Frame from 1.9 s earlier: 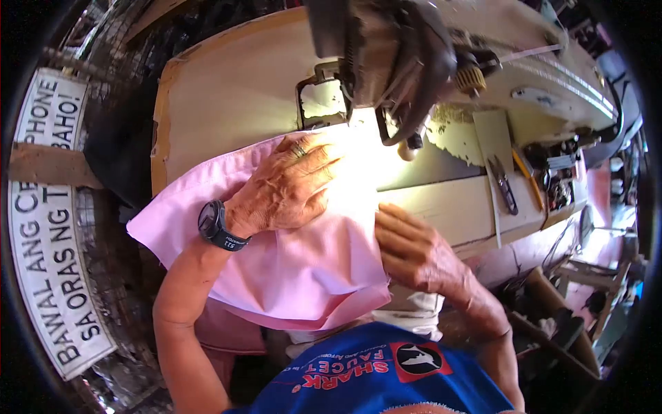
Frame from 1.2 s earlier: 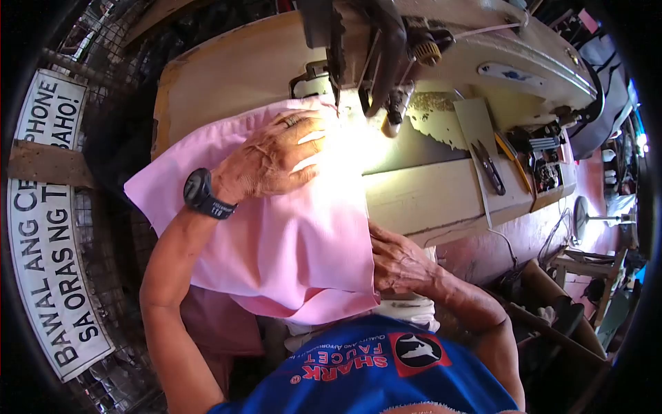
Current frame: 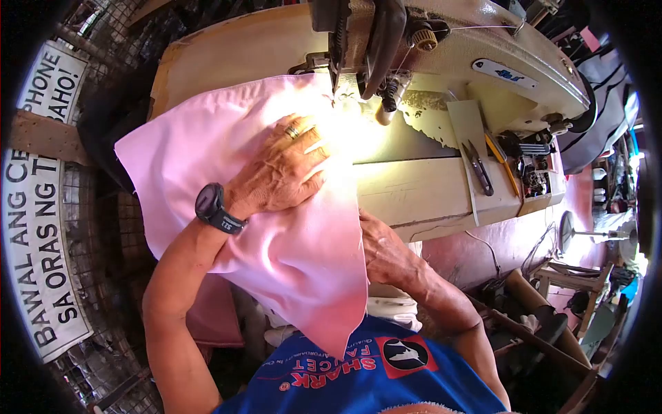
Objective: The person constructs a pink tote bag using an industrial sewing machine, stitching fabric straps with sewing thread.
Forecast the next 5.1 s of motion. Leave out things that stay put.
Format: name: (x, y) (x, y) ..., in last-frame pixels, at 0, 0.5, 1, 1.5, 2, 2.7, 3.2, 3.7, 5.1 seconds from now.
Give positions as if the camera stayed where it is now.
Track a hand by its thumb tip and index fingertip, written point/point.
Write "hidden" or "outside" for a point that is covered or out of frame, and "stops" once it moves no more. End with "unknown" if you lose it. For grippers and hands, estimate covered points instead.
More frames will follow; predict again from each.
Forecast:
pink fabric bag panel: (257, 199) (257, 194) (256, 185) (259, 199) (250, 198) (248, 189) (244, 164) (250, 157) (242, 159)
left hand: (321, 175)/(333, 144) (320, 193)/(333, 160) (316, 176)/(328, 144) (324, 210)/(333, 175) (332, 214)/(339, 183) (328, 216)/(341, 188) (322, 177)/(337, 150) (321, 155)/(331, 132) (323, 197)/(336, 176)
right hand: (338, 266)/(316, 239) (338, 290)/(316, 258) (338, 281)/(315, 249) (340, 283)/(317, 252) (342, 282)/(320, 254) (344, 285)/(323, 256) (338, 252)/(308, 218) (340, 237)/(321, 219) (338, 284)/(311, 259)

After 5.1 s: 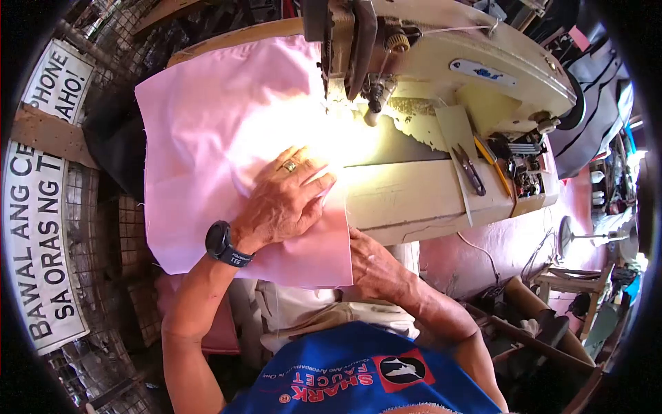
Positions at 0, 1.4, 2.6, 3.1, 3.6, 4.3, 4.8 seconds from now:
pink fabric bag panel: (242, 160) (252, 172) (253, 191) (243, 174) (243, 173) (235, 163) (241, 149)
left hand: (317, 197)/(330, 177) (314, 239)/(333, 219) (327, 255)/(340, 239) (324, 246)/(333, 232) (314, 243)/(330, 231) (334, 224)/(333, 197) (328, 223)/(330, 195)
right hand: (333, 283)/(306, 258) (319, 275)/(312, 253) (371, 268)/(358, 240) (360, 263)/(350, 238) (352, 249)/(357, 229) (353, 258)/(342, 239) (356, 257)/(344, 235)

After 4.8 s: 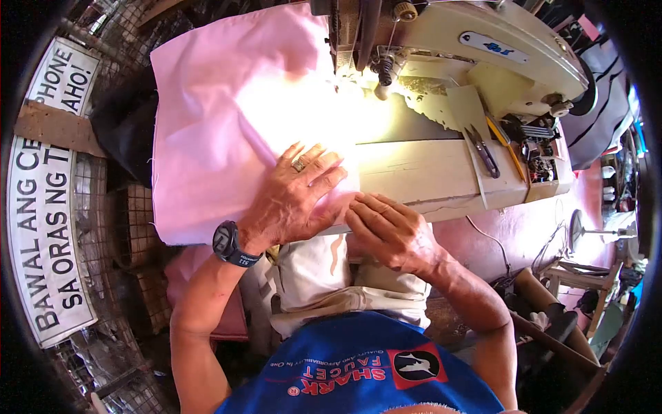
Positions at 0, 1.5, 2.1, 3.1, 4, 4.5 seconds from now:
pink fabric bag panel: (248, 126) (253, 70) (250, 69) (247, 62) stops
left hand: (339, 201)/(340, 173) (324, 121)/(329, 95) (320, 131)/(333, 114) (319, 112)/(328, 105) (311, 112)/(327, 95) (311, 110)/(328, 93)
right hand: (367, 236)/(354, 213) (360, 134)/(344, 116) (364, 144)/(352, 122) (580, 97)/(579, 77) (594, 126)/(594, 116) (586, 72)/(580, 55)

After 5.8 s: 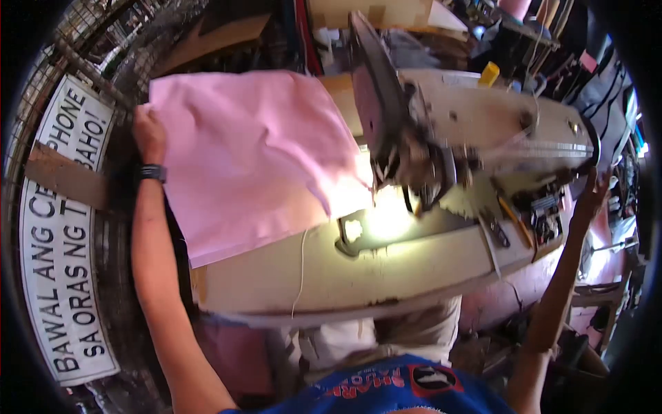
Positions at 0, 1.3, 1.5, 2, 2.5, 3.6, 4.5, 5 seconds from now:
pink fabric bag panel: (253, 160) (292, 305) (301, 319) (298, 313) (298, 311) (303, 294) (303, 264) (300, 267)
left hand: (151, 107)/(149, 107) (358, 334)/(357, 328) (333, 346)/(333, 344) (369, 349)/(366, 348) (372, 347)/(376, 340) (371, 268)/(370, 233) (361, 228)/(365, 189) (366, 250)/(373, 225)
right hand: (594, 176)/(604, 169) (382, 325)/(383, 313) (383, 328)/(377, 313) (378, 337)/(368, 320) (378, 338)/(368, 324) (395, 335)/(381, 317) (396, 295)/(388, 273) (395, 286)/(385, 269)

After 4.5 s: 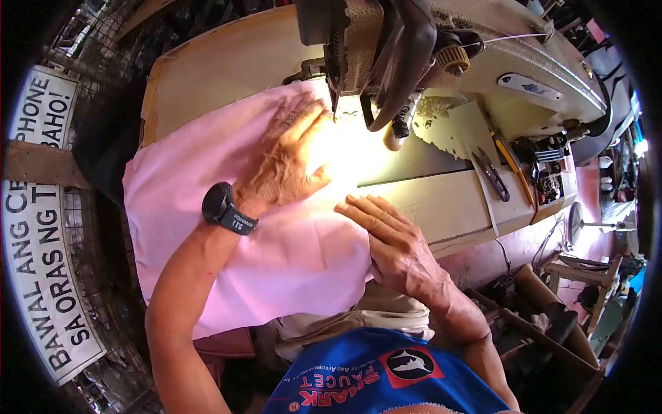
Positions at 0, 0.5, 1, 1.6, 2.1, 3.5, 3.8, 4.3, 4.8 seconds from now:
pink fabric bag panel: (248, 212) (243, 216) (241, 195) (246, 205) (257, 228) (269, 233) (270, 230) (274, 238) (249, 233)
left hand: (322, 166)/(326, 117) (326, 193)/(335, 161) (316, 173)/(327, 138) (317, 187)/(318, 138) (322, 292)/(341, 287) (349, 306)/(367, 302) (342, 302)/(362, 295) (343, 302)/(364, 301) (327, 294)/(343, 279)
right hand: (366, 252)/(355, 224) (365, 241)/(351, 217) (360, 217)/(344, 189) (364, 272)/(350, 251) (363, 295)/(367, 280) (356, 293)/(349, 283) (357, 297)/(349, 285) (359, 309)/(351, 291) (361, 307)/(345, 307)

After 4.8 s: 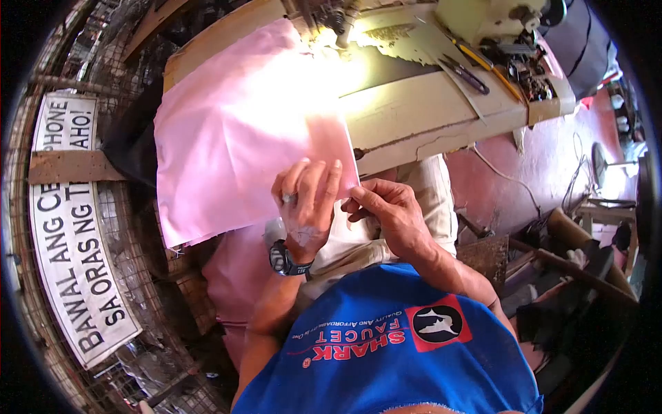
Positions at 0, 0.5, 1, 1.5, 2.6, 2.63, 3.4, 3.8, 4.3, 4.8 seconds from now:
pink fabric bag panel: (251, 132) (234, 136) (233, 129) (242, 117) (231, 71) (230, 70) (226, 64) (224, 61) (218, 68) (218, 69)
dark sewing machine handwheel: (552, 10) (552, 10) (552, 10) (552, 10) (552, 10) (552, 10) (552, 10) (552, 10) outside (565, 2)
left hand: (327, 189)/(334, 163) (326, 182)/(321, 155) (311, 207)/(311, 169) (326, 149)/(322, 116) (300, 83)/(300, 51) (299, 81)/(300, 50) (305, 83)/(305, 57) (302, 74)/(301, 52) (301, 62)/(303, 45) (303, 62)/(305, 45)
right hand: (356, 188)/(345, 199) (369, 203)/(346, 179) (363, 205)/(345, 183) (363, 196)/(347, 177) (345, 106)/(325, 89) (344, 103)/(324, 87) (339, 90)/(327, 73) (338, 84)/(328, 62) unknown

